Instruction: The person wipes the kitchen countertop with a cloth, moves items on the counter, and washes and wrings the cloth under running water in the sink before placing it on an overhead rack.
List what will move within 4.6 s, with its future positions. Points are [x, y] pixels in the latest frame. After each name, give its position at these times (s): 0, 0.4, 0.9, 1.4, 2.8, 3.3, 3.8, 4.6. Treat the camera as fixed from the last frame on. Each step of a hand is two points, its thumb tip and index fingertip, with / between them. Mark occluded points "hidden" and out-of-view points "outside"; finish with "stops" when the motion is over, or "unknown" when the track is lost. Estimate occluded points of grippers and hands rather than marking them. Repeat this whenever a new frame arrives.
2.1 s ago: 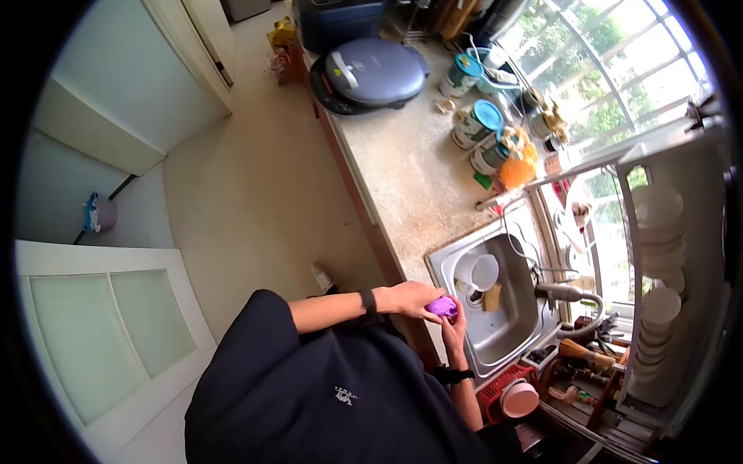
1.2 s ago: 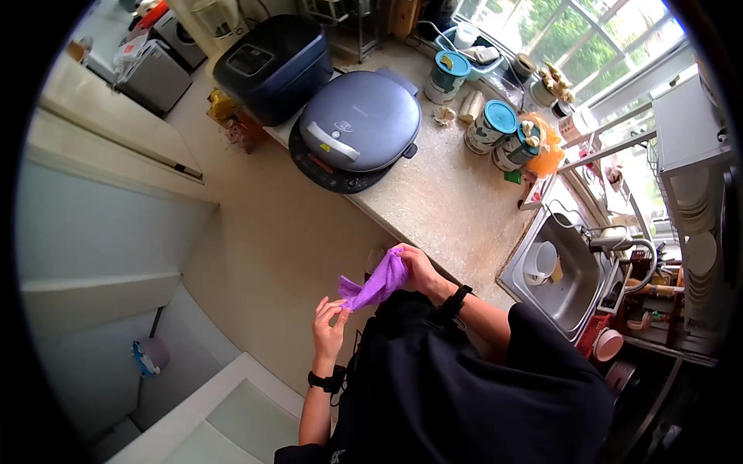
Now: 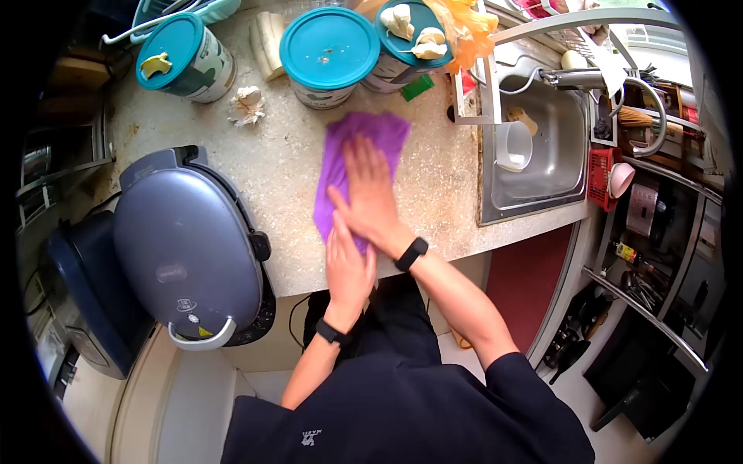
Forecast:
purple cloth: [358, 168] [397, 159] [375, 145] [315, 159] [332, 165] [380, 151] [430, 159] [371, 200]
left hand: [368, 247]/[335, 215] [409, 222]/[387, 184] [390, 218]/[358, 182] [344, 234]/[305, 205] [365, 230]/[338, 199] [366, 234]/[341, 199] [428, 201]/[415, 168] [360, 254]/[349, 221]
right hand: [330, 188]/[350, 143] [388, 164]/[409, 124] [358, 162]/[377, 119] [303, 181]/[315, 130] [341, 186]/[340, 144] [341, 175]/[369, 132] [425, 198]/[440, 161] [367, 231]/[351, 189]

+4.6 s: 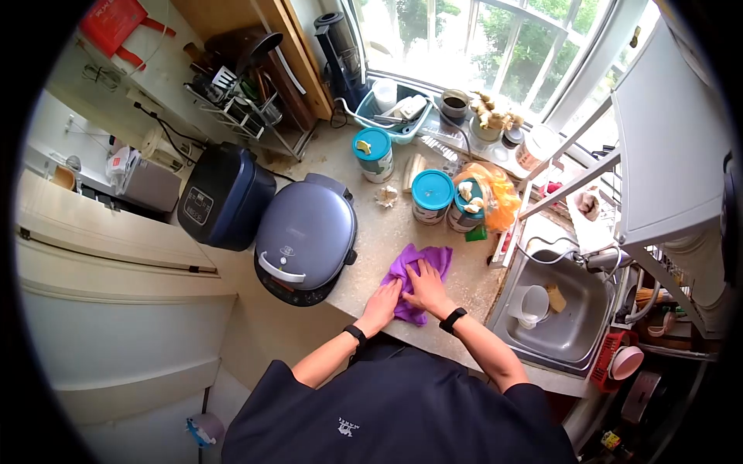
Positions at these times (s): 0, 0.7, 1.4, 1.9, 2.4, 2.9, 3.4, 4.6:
purple cloth: [416, 276] [414, 271] [413, 270] [412, 269] [408, 267] [405, 267] [410, 252] [405, 238]
can with teal lid: [432, 195] [425, 200] [374, 177] [314, 136] [324, 138] [333, 136] stops
garlic bulb: [387, 196] [387, 196] [387, 196] [387, 196] [387, 196] [385, 196] [358, 195] [310, 203]
left hand: [392, 303]/[398, 280] [407, 303]/[409, 272] [408, 302]/[412, 269] [408, 304]/[413, 269] [409, 291]/[405, 263] [410, 257]/[403, 235] [414, 255]/[405, 234] [416, 240]/[412, 223]
right hand: [403, 289]/[410, 264] [420, 214]/[428, 170] [376, 190]/[367, 140] [314, 147]/[315, 109] [321, 153]/[321, 114] [385, 202]/[388, 182] [352, 197]/[358, 173] [438, 238]/[445, 233]

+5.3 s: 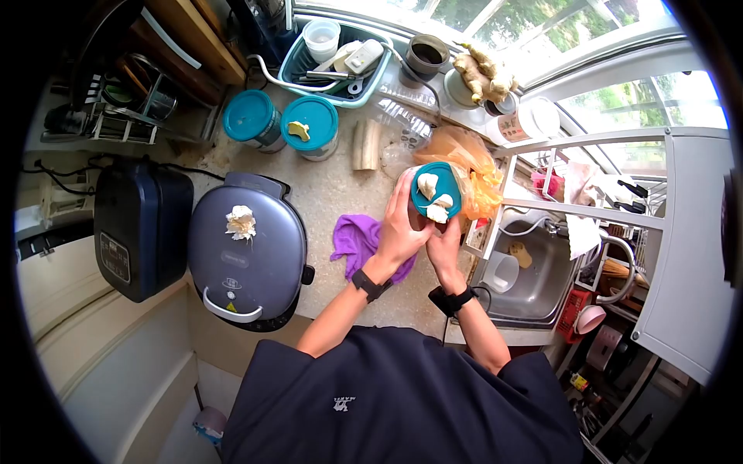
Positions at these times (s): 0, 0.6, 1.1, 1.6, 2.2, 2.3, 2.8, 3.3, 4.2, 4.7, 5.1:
teal-lidded can topped with garlic cloves: [434, 195] [332, 180] [325, 200] [337, 201] [205, 190] [177, 180] [167, 149] [199, 146] stops
pale cylindrical vegetable piece: [367, 145] [367, 145] [367, 145] [367, 145] [367, 145] [367, 145] [367, 145] [367, 145] [302, 184] [277, 168] [282, 171]
left hand: [433, 220]/[411, 171] [346, 208]/[298, 173] [349, 217]/[293, 190] [365, 219]/[302, 187] [247, 207]/[168, 175] [210, 194]/[142, 168] [186, 158]/[148, 143] [214, 159]/[180, 140] [212, 188]/[170, 169] [238, 252]/[195, 220] [358, 291]/[343, 250]
right hand: [422, 220]/[441, 196] [341, 211]/[360, 168] [339, 225]/[351, 183] [353, 242]/[371, 196] [266, 243]/[268, 174] [236, 229]/[230, 161] [190, 192]/[205, 141] [232, 177]/[228, 151] [304, 203]/[304, 171] [293, 192]/[290, 159] [395, 221]/[424, 185]

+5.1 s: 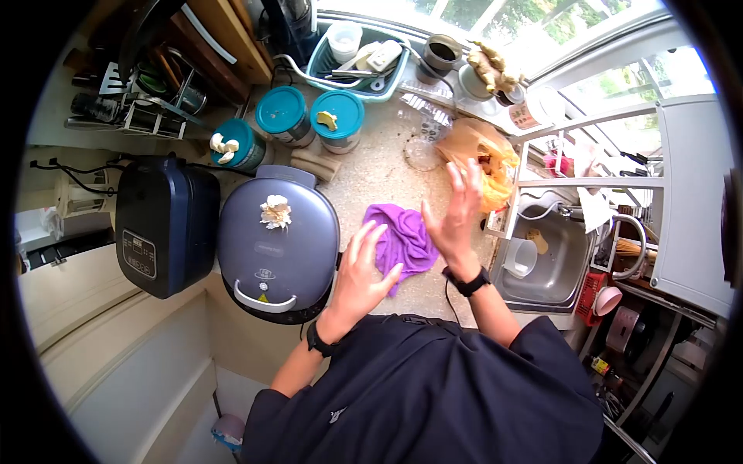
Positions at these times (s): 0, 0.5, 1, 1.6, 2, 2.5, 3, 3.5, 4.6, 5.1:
garlic bulb: [275, 211] [275, 211] [275, 211] [275, 211] [275, 211] [263, 236] [251, 261] hidden hidden hidden
orange plastic bag of food: [483, 158] [481, 153] [492, 160] [422, 199] [348, 190] [246, 197] [187, 226] [252, 209] [256, 208] [243, 224]
left hand: [398, 266]/[383, 226] [457, 252]/[447, 224] [447, 245]/[437, 220] [420, 237]/[396, 214] [376, 235]/[356, 209] [285, 217]/[275, 200] [260, 264]/[239, 249] [254, 246]/[227, 228] [267, 255]/[236, 234] [286, 263]/[237, 241]
right hand: [427, 201]/[454, 164] [511, 153]/[506, 143] [532, 162]/[525, 148] [466, 202]/[451, 187] [384, 179]/[360, 164] [240, 171]/[224, 161] [193, 224]/[183, 216] [224, 250]/[219, 239] [231, 260]/[216, 245] [183, 291]/[171, 280]

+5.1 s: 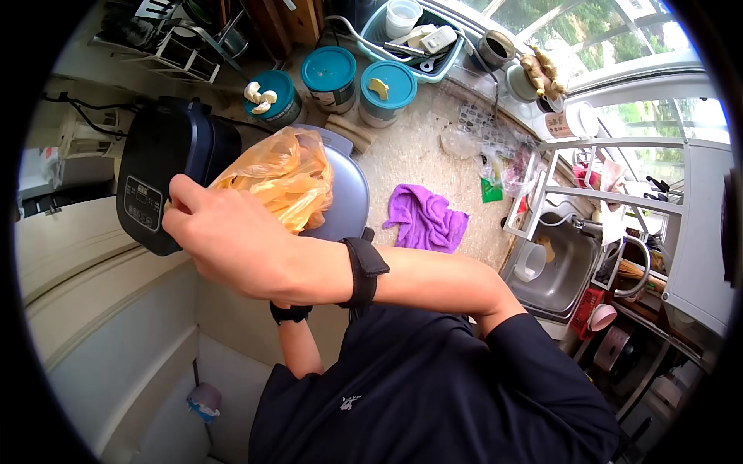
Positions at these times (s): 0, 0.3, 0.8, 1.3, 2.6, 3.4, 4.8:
purple cloth: [425, 218] [425, 218] [425, 218] [425, 218] [431, 218] [443, 139] [450, 142]
orange plastic bag of food: [281, 177] [287, 181] [304, 181] [261, 192] [287, 192] stops
crumpled clear plastic bag: [460, 142] [460, 142] [460, 142] [460, 142] [470, 149] [476, 130] [476, 130]
left hand: [315, 229]/[263, 198] [314, 230]/[256, 199] [316, 227]/[248, 197] [323, 227]/[244, 197] [434, 255]/[431, 219] [457, 147]/[455, 119] [450, 161]/[448, 138]
right hand: [202, 245]/[189, 230] [208, 229]/[198, 219] [241, 214]/[229, 198] [275, 198]/[275, 132] [457, 172]/[466, 155] [462, 150]/[464, 141] [478, 104]/[497, 88]

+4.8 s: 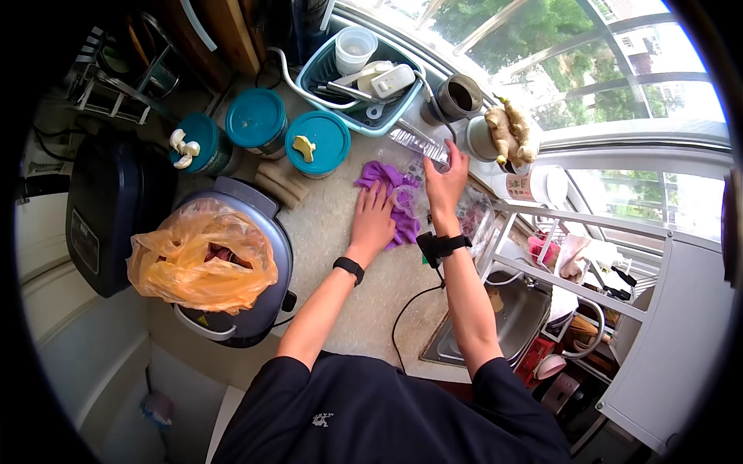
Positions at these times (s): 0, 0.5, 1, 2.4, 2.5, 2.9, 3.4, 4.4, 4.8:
purple cloth: [391, 200] [391, 198] [380, 207] [378, 212] [368, 202] [349, 220] [331, 229] [372, 232] [371, 231]
clear plastic clamshell box: [420, 142] [446, 148] [379, 94] [376, 100] stops
left hand: [390, 219]/[390, 194] [390, 221]/[390, 195] [381, 237]/[383, 207] [370, 255]/[362, 228] [361, 251]/[351, 227] [356, 264]/[346, 242] [346, 270]/[337, 254] [377, 276]/[373, 254] [376, 279]/[371, 254]
right hand: [428, 161]/[453, 144] [464, 163]/[484, 151] [414, 110]/[413, 107] [362, 223]/[383, 199] [350, 212]/[367, 185] [342, 229]/[351, 197] [329, 236]/[330, 203] [371, 246]/[382, 215] [368, 251]/[378, 220]

